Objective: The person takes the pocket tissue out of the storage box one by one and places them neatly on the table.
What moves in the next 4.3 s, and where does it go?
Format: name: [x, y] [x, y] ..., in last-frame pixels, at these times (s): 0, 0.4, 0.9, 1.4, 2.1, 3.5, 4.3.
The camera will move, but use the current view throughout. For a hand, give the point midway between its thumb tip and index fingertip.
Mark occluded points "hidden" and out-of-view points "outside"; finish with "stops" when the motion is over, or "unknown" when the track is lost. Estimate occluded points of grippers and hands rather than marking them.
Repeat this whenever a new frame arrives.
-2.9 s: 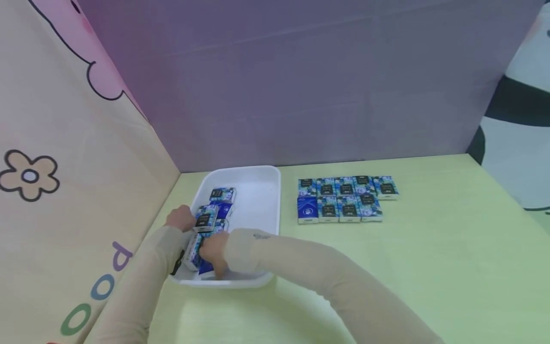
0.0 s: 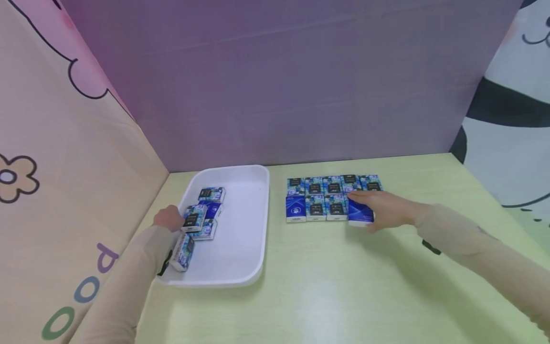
dark blue tissue pack: [360, 212] [377, 214] [386, 223] [385, 217] [379, 209] stops
right hand: [357, 211] [374, 215] [384, 223] [385, 219] [382, 213] [379, 210] [374, 210]

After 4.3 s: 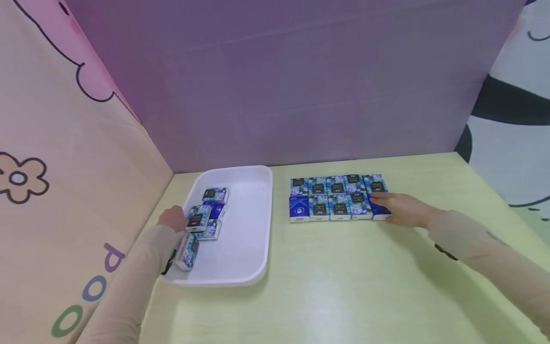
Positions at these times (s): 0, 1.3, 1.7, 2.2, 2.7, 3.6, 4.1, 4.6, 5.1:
floral tissue pack with black label: [198, 218] [198, 218] [198, 218] [194, 223] [195, 221] [195, 223] [196, 222] [199, 217] [210, 205]
right hand: [378, 210] [211, 213] [194, 218] [200, 228] [200, 224] [202, 227] [203, 227] [206, 221] [215, 206]

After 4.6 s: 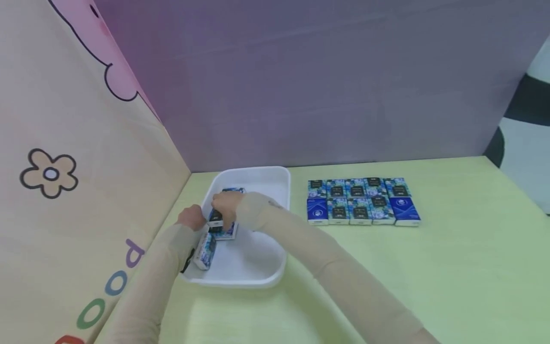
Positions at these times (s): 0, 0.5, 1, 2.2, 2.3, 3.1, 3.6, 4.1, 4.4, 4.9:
floral tissue pack with black label: [217, 216] [228, 204] [247, 194] [303, 202] [306, 206] [322, 239] [321, 245] [320, 245] [320, 239] [319, 237]
right hand: [223, 221] [233, 206] [249, 193] [302, 201] [305, 204] [320, 238] [318, 245] [318, 244] [320, 239] [318, 239]

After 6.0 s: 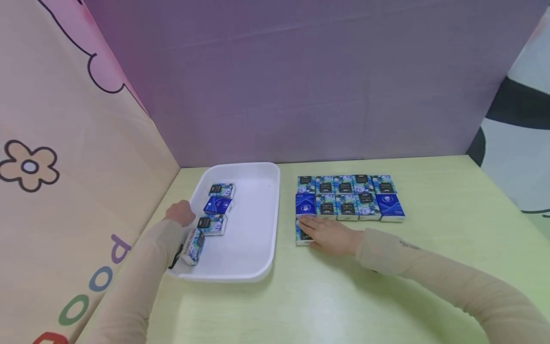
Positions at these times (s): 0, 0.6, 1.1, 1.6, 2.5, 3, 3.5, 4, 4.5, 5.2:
right hand: [304, 234] [286, 223] [240, 217] [211, 227] [211, 230] [210, 230] [210, 231] [214, 236] [220, 235] [225, 229]

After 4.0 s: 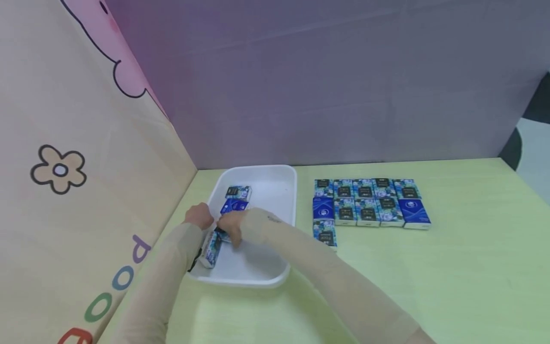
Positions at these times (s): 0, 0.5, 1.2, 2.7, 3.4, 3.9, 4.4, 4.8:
floral tissue pack with black label: [224, 234] [227, 232] [231, 220] [316, 208] [350, 242] [352, 252] [352, 250] [348, 242]
right hand: [230, 238] [236, 238] [242, 232] [316, 210] [352, 243] [353, 253] [359, 252] [355, 246]

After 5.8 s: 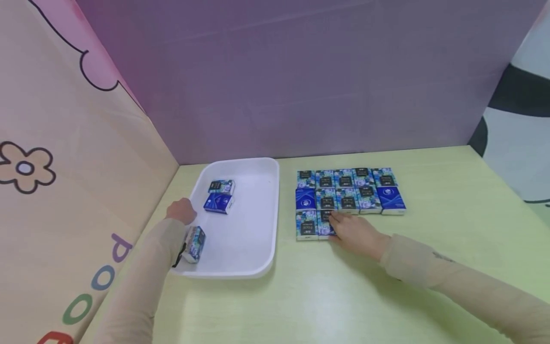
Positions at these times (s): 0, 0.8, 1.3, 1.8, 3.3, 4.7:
dark blue tissue pack: [218, 203] [218, 203] [218, 203] [218, 203] [215, 206] [216, 213]
right hand: [331, 228] [323, 228] [279, 222] [232, 207] [215, 204] [224, 218]

